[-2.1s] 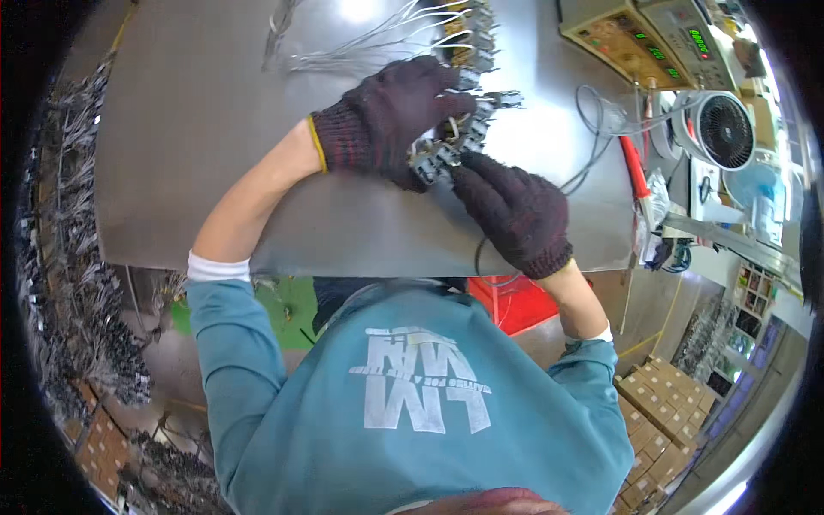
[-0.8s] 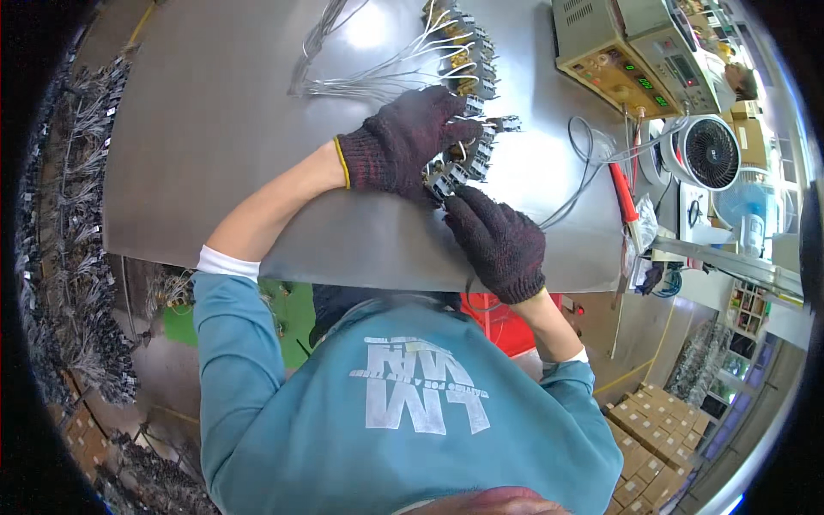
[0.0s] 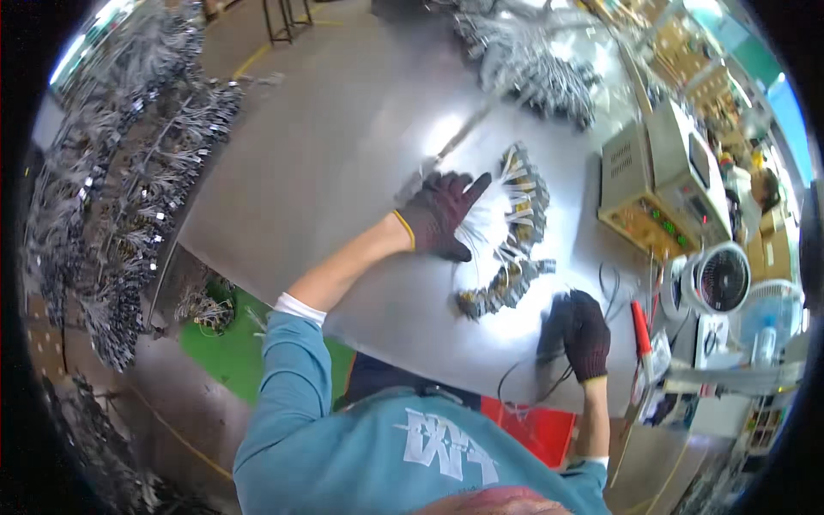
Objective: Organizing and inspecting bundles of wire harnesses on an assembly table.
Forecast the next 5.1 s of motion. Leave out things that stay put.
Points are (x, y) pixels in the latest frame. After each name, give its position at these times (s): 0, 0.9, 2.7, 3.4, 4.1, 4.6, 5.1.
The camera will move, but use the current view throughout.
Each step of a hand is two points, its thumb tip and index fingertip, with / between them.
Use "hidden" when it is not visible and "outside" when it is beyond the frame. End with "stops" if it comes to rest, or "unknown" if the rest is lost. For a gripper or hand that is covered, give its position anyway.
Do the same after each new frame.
white wire harness bundle with grey switches: (500, 232) (471, 281) hidden hidden hidden hidden hidden
white wire harness bundle with grey switches: hidden (273, 334) (273, 334) (273, 334) (262, 329) (296, 351) (244, 357)
left hand: (466, 256)/(486, 183) (497, 221)/(501, 213) (241, 302)/(238, 284) (301, 353)/(297, 355) (304, 341)/(297, 339) (310, 353)/(311, 345) (240, 371)/(243, 381)
right hand: (567, 311)/(574, 294) (469, 262)/(491, 247) (443, 249)/(438, 237) (272, 267)/(260, 260) (231, 244)/(227, 242) (242, 242)/(233, 240) (256, 284)/(244, 276)

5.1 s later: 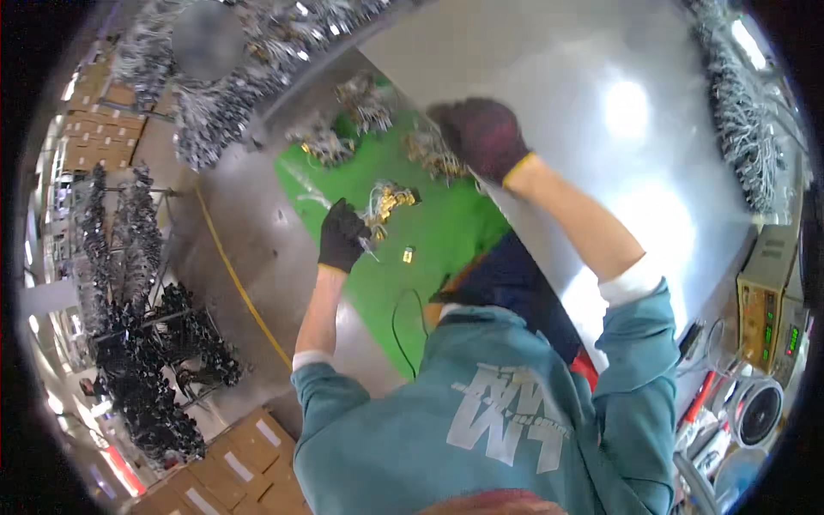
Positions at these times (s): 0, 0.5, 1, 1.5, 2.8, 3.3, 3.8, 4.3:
white wire harness bundle with grey switches: (379, 209) (349, 255) (724, 310) (726, 284) (644, 175) (683, 214) (684, 192) (679, 195)
left hand: (330, 221)/(328, 233) (150, 118)/(196, 200) unknown
right hand: (430, 134)/(417, 118) (458, 309)/(477, 185) (709, 334)/(798, 260) (662, 283)/(717, 236) (581, 164)/(577, 153) (632, 254)/(635, 234) (646, 271)/(673, 246) (636, 271)/(656, 247)

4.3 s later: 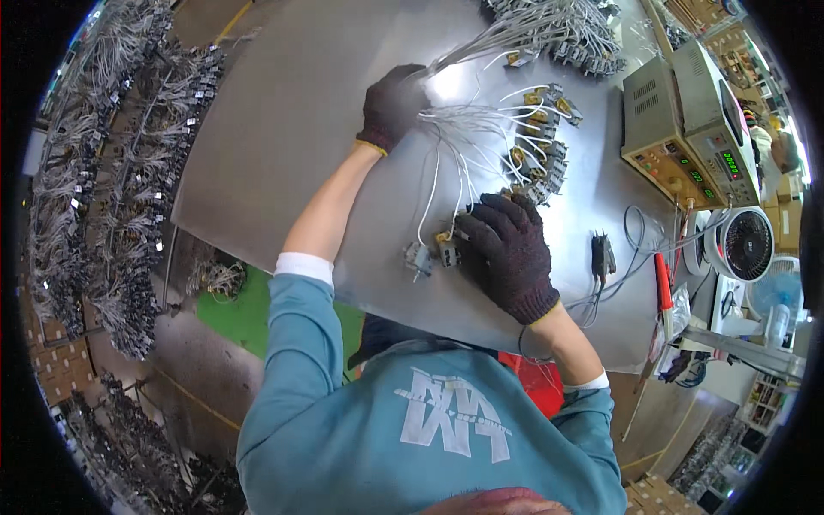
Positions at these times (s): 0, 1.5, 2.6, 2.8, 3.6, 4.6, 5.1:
white wire harness bundle with grey switches: (483, 142) (464, 180) (468, 176) (466, 176) (463, 181) (452, 178) (442, 181)
right hand: (472, 244)/(467, 218) (505, 251)/(494, 207) (501, 250)/(506, 227) (519, 249)/(527, 224) (580, 152)/(574, 125) (533, 207)/(540, 151) (519, 189)/(523, 173)

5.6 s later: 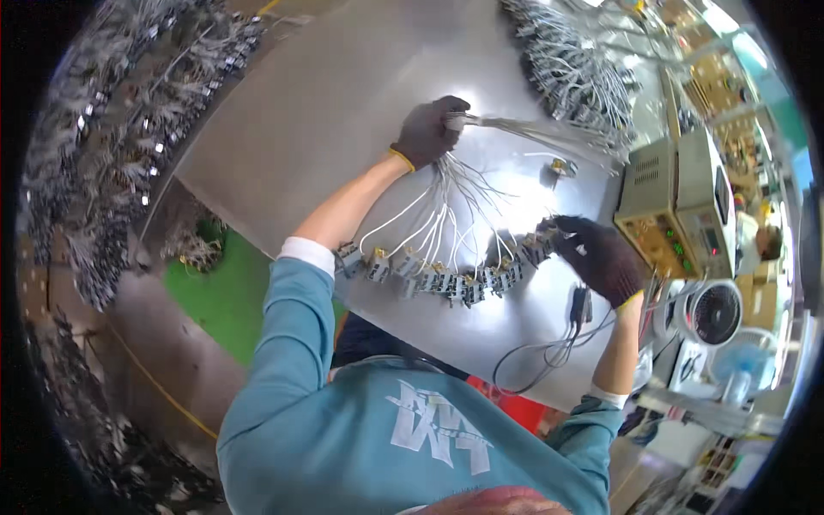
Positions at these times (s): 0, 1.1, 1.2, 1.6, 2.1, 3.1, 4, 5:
white wire harness bundle with grey switches: (461, 212) (464, 226) (469, 224) (463, 223) (480, 244) (509, 226) (483, 266) (455, 253)
left hand: (456, 125)/(463, 109) (466, 141)/(473, 134) (469, 140)/(474, 129) (435, 184)/(439, 142) (484, 249)/(527, 214) (532, 216)/(555, 205) (490, 262)/(532, 235) (470, 206)/(511, 211)
right hand: (558, 239)/(559, 217) (559, 235)/(559, 217) (561, 233)/(558, 217) (557, 233)/(557, 216) (568, 228)/(563, 212) (581, 217)/(589, 214) (607, 314)/(619, 300) (589, 303)/(597, 290)

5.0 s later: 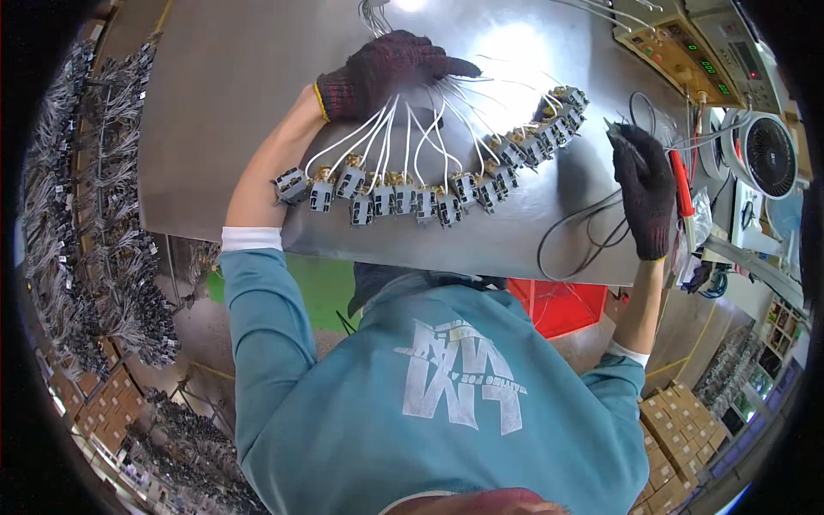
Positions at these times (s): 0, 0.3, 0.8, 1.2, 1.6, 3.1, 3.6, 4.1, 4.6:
white wire harness bundle with grey switches: (435, 139) (444, 138) (452, 133) (455, 134) (455, 133) (468, 134) stops
black test probe with grey cable: (623, 142) (607, 121) (605, 118) (611, 132) (606, 132) (588, 148) (587, 160) (579, 160) (560, 156)
left hand: (430, 80)/(479, 65) (438, 77)/(486, 66) (445, 73)/(490, 65) (450, 84)/(494, 66) (451, 104)/(494, 66) (466, 102)/(505, 62) (473, 112)/(512, 66) (474, 116)/(505, 62) (473, 113)/(502, 61)
right hand: (621, 150)/(625, 132) (609, 124)/(609, 108) (613, 136)/(607, 112) (611, 141)/(612, 125) (612, 145)/(611, 125) (590, 162)/(587, 141) (587, 175)/(588, 154) (579, 178)/(580, 158) (571, 179)/(560, 162)

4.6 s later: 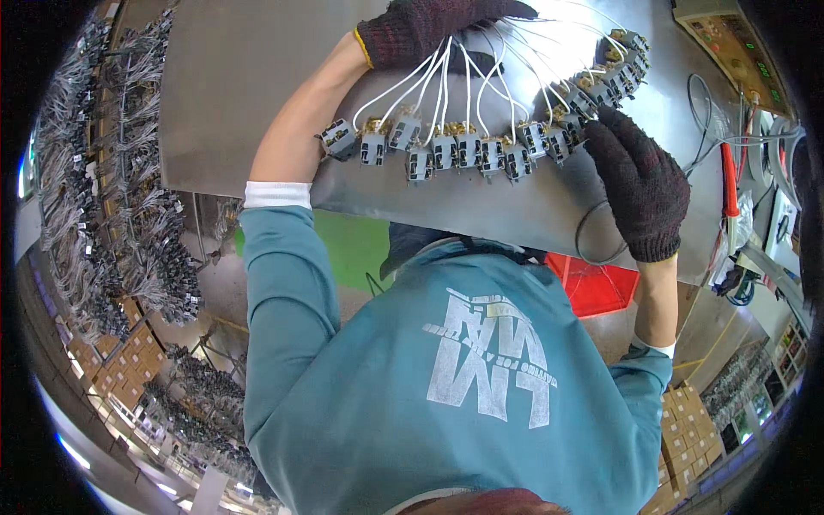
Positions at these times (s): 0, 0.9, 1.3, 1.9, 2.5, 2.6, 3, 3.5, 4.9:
white wire harness bundle with grey switches: (492, 88) (486, 76) (489, 69) (495, 61) (503, 56) (505, 56) (508, 52) stops
black test probe with grey cable: (596, 121) (595, 133) (588, 114) (569, 101) (586, 122) (587, 121) (582, 121) (567, 111) (556, 122)
left hand: (491, 65)/(528, 7) (487, 53)/outside (485, 42)/outside (491, 35)/outside (492, 31)/outside (489, 31)/outside (493, 21)/outside (495, 20)/outside (499, 9)/outside
right hand: (608, 155)/(596, 132) (597, 152)/(595, 128) (607, 148)/(593, 121) (593, 127)/(577, 97) (600, 156)/(590, 127) (605, 156)/(591, 128) (589, 140)/(585, 111) (587, 138)/(574, 108) (562, 154)/(557, 126)

